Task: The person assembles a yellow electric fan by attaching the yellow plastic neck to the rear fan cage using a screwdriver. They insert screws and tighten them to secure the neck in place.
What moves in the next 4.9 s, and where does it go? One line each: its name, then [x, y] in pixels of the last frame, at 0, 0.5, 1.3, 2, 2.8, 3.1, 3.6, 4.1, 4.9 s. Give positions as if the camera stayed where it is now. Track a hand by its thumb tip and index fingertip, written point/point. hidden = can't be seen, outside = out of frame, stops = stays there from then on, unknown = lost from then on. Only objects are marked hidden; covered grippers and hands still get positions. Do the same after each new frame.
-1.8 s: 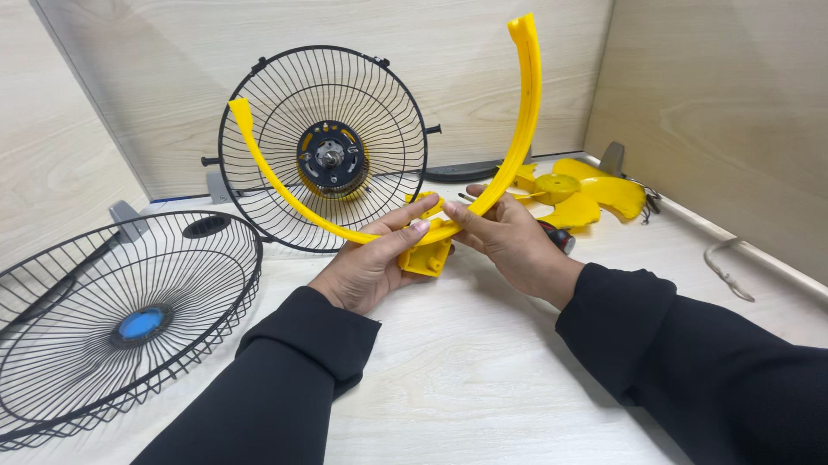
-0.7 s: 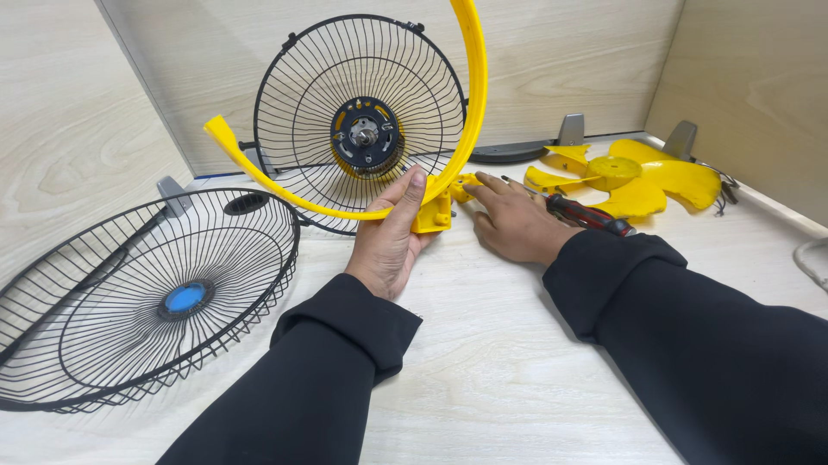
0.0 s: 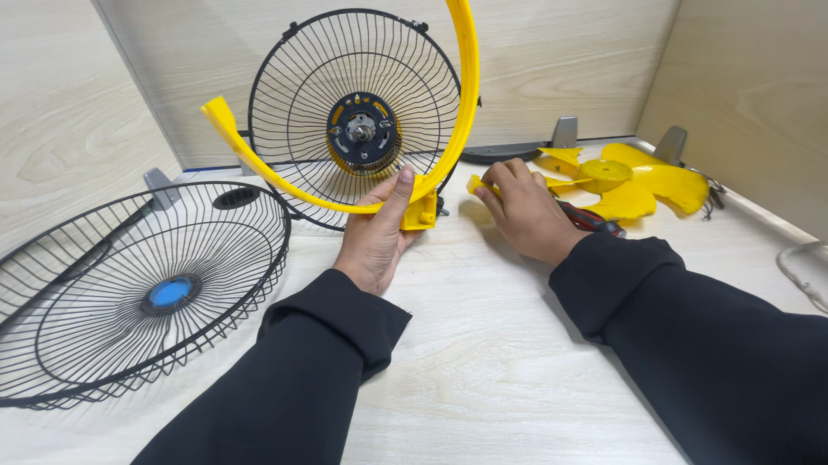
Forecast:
yellow U-shaped fan neck: [408, 199] [411, 200] [430, 211] [436, 204] [432, 201] [428, 206] [425, 208] [423, 206] [418, 203]
yellow plastic clamp cover: [481, 187] [517, 181] [486, 188] [493, 198] [512, 193] [503, 200] [490, 208] [473, 206] [479, 217]
left hand: [403, 175]/[422, 178] [405, 176]/[424, 176] [429, 186]/[447, 187] [438, 179]/[428, 151] [433, 174]/[428, 149] [444, 177]/[433, 150] [444, 180]/[439, 155] [408, 171]/[435, 159] [396, 168]/[434, 157]
right hand: [478, 195]/[486, 187] [532, 154]/[532, 181] [479, 187]/[475, 159] [465, 212]/[502, 152] [517, 160]/[507, 180] [507, 178]/[493, 188] [513, 166]/[473, 206] [474, 207]/[473, 168] [505, 171]/[473, 196]

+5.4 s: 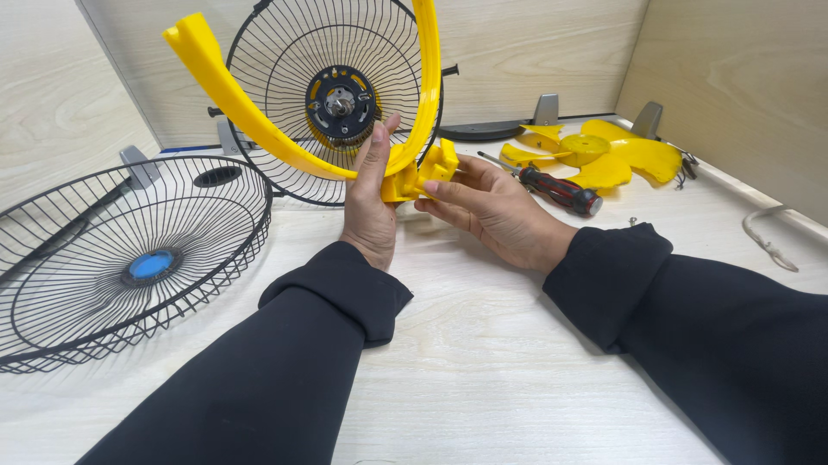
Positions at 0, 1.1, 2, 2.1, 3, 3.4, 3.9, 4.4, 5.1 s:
yellow U-shaped fan neck: [393, 165] [407, 165] [411, 169] [414, 168] [416, 156] [394, 166] [401, 163] [416, 148] [417, 143]
yellow plastic clamp cover: [437, 168] [433, 173] [438, 150] [439, 153] [436, 164] [407, 176] [411, 179] [431, 168] [433, 164]
left hand: [371, 128]/[400, 116] [384, 138]/[415, 130] [434, 161]/[397, 115] [447, 172]/[395, 113] [419, 165]/[431, 128] [378, 179]/[413, 116] [380, 184]/[423, 127] [408, 145]/[425, 134] [420, 150]/[427, 133]
right hand: [437, 183]/[426, 163] [432, 186]/[439, 149] [442, 185]/[446, 135] [443, 184]/[448, 131] [422, 192]/[465, 112] [438, 173]/[425, 166] [427, 184]/[427, 163] [441, 162]/[440, 141] [458, 153]/[444, 138]

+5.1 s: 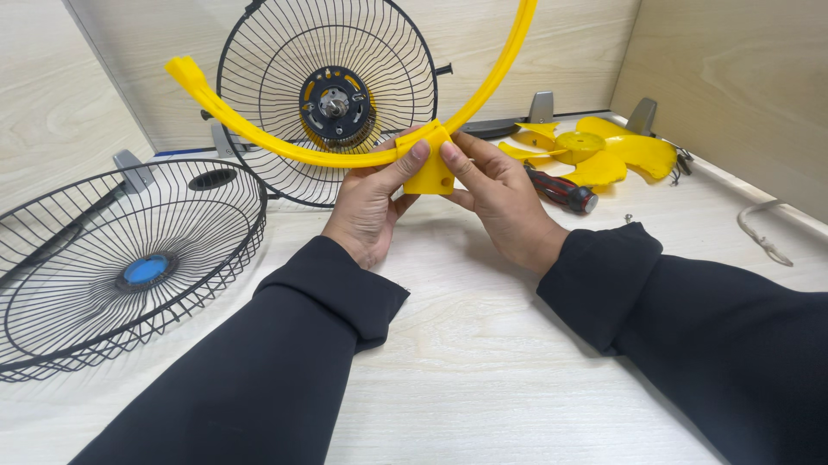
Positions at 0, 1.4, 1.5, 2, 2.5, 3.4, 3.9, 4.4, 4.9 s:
yellow U-shaped fan neck: [414, 142] [418, 141] [411, 136] [423, 134] [425, 133] [444, 120] [417, 132] [383, 128] [375, 134]
yellow plastic clamp cover: [430, 163] [433, 148] [426, 144] [439, 147] [434, 150] [465, 136] [443, 143] [402, 143] [392, 147]
small dark screw: hidden hidden hidden hidden hidden hidden hidden [508, 187] [486, 191]
left hand: [416, 149]/[423, 132] [413, 142]/[423, 146] [403, 139]/[414, 139] [416, 144]/[426, 143] [414, 148]/[424, 147] [457, 142]/[461, 134] [423, 139]/[436, 135] [383, 139]/[404, 152] [382, 147]/[390, 160]
right hand: [454, 152]/[441, 137] [478, 125]/[443, 143] [476, 127]/[440, 142] [480, 129]/[444, 137] [461, 154]/[439, 144] [442, 156]/[464, 103] [435, 176]/[433, 118] [507, 138]/[504, 128] [506, 175]/[501, 170]

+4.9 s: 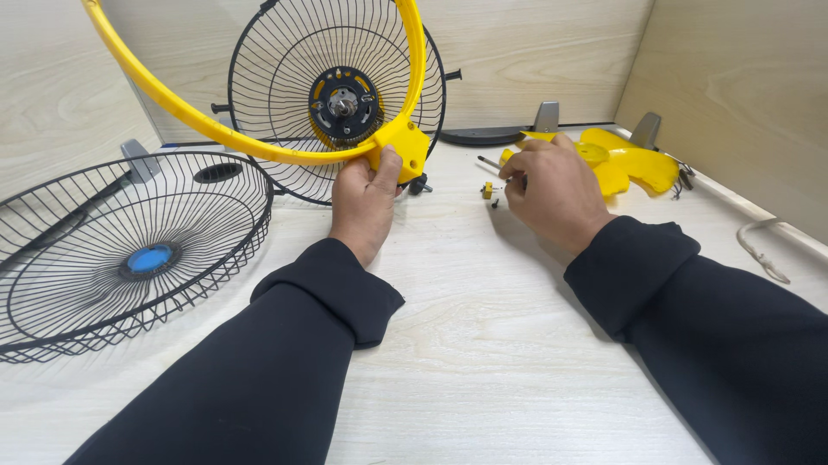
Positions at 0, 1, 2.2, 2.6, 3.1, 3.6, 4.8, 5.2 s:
yellow U-shaped fan neck: [388, 137] [395, 132] [409, 146] [398, 149] [385, 146] [392, 147] [407, 151] [411, 152]
yellow plastic clamp cover: [405, 151] [411, 147] [422, 164] [414, 165] [399, 161] [406, 162] [420, 165] [422, 168]
red and black screwdriver: [492, 164] [492, 164] [492, 164] [528, 187] [556, 162] [485, 197] [498, 205] [498, 205]
small dark screw: [496, 199] [451, 206] [478, 192] [478, 192] [478, 192] hidden hidden hidden
left hand: [395, 150]/[402, 163] [380, 139]/[417, 148] [408, 152]/[420, 163] [403, 159]/[405, 158] [391, 156]/[386, 152] [398, 156]/[393, 154] [411, 164]/[403, 159] [414, 165]/[406, 160]
right hand: [516, 184]/[510, 179] [469, 158]/[463, 161] [524, 149]/[514, 145] [541, 202]/[524, 181] [562, 145]/[562, 133] [483, 221]/[476, 191] [532, 189]/[535, 166] [534, 183]/[529, 179]

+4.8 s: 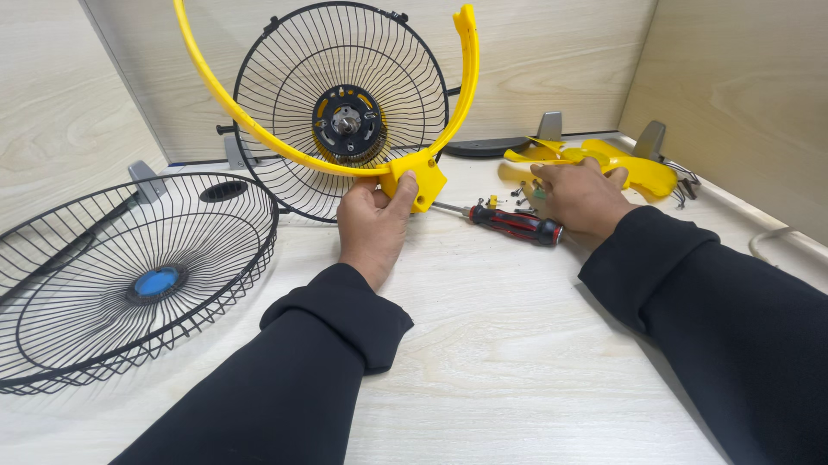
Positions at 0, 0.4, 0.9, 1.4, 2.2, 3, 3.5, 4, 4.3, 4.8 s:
yellow U-shaped fan neck: [406, 165] [410, 166] [419, 169] [409, 164] [381, 132] [400, 148] [409, 155] [416, 156] [408, 156] [414, 147]
yellow plastic clamp cover: [419, 180] [421, 182] [432, 186] [423, 181] [397, 150] [418, 163] [427, 168] [432, 169] [425, 171] [430, 163]
small dark screw: hidden hidden [517, 190] [472, 135] [470, 139] [440, 169] [435, 187] [436, 192] [431, 186] [436, 181]
left hand: [411, 179]/[402, 174] [413, 180]/[406, 175] [420, 178]/[422, 178] [403, 170]/[418, 177] [373, 142]/[391, 145] [400, 159]/[413, 162] [412, 165]/[421, 169] [416, 170]/[424, 171] [408, 166]/[422, 173] [414, 162]/[425, 166]
right hand: [533, 198]/[535, 175] [534, 193]/[530, 189] [518, 191]/[525, 189] [478, 142]/[480, 135] [478, 145]/[478, 136] [458, 174]/[455, 157] [450, 195]/[444, 184] [443, 201]/[438, 187] [439, 212]/[431, 185] [456, 178]/[457, 161]

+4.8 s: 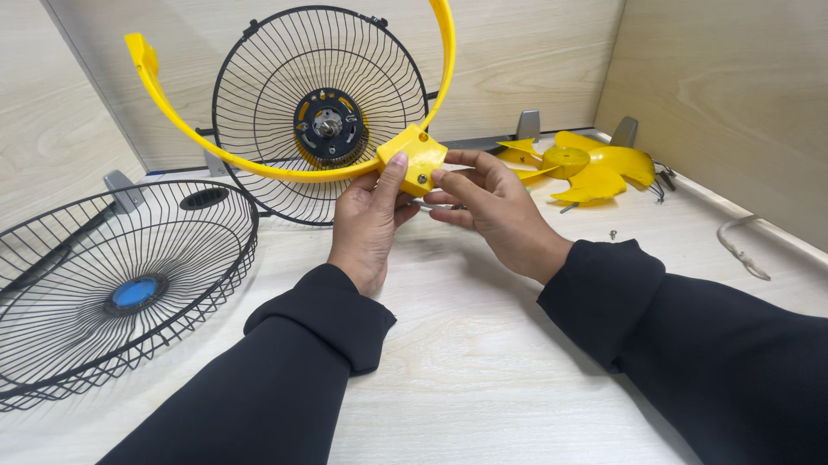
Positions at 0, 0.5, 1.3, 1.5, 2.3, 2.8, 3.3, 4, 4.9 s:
yellow U-shaped fan neck: [399, 146] [405, 148] [356, 156] [354, 158] [343, 160] [339, 164] stops
yellow plastic clamp cover: [415, 161] [423, 162] [374, 171] [370, 172] [360, 173] stops
red and black screwdriver: hidden hidden [471, 216] [471, 212] [500, 140] [496, 149] [498, 146] [488, 149] [474, 160]
small dark screw: [422, 178] [428, 180] [383, 184] [379, 187] [369, 188] stops
left hand: [399, 160]/[411, 164] [406, 160]/[418, 164] [366, 167]/[363, 163] [365, 170]/[359, 165] [351, 169]/[342, 165] [352, 172]/[343, 169] stops
right hand: [441, 175]/[442, 159] [437, 177]/[460, 162] [474, 242]/[493, 214] [483, 234]/[488, 210] [505, 137]/[506, 128] [500, 149]/[498, 139] [508, 147]/[502, 139] [495, 155]/[491, 147] [486, 158]/[482, 157]

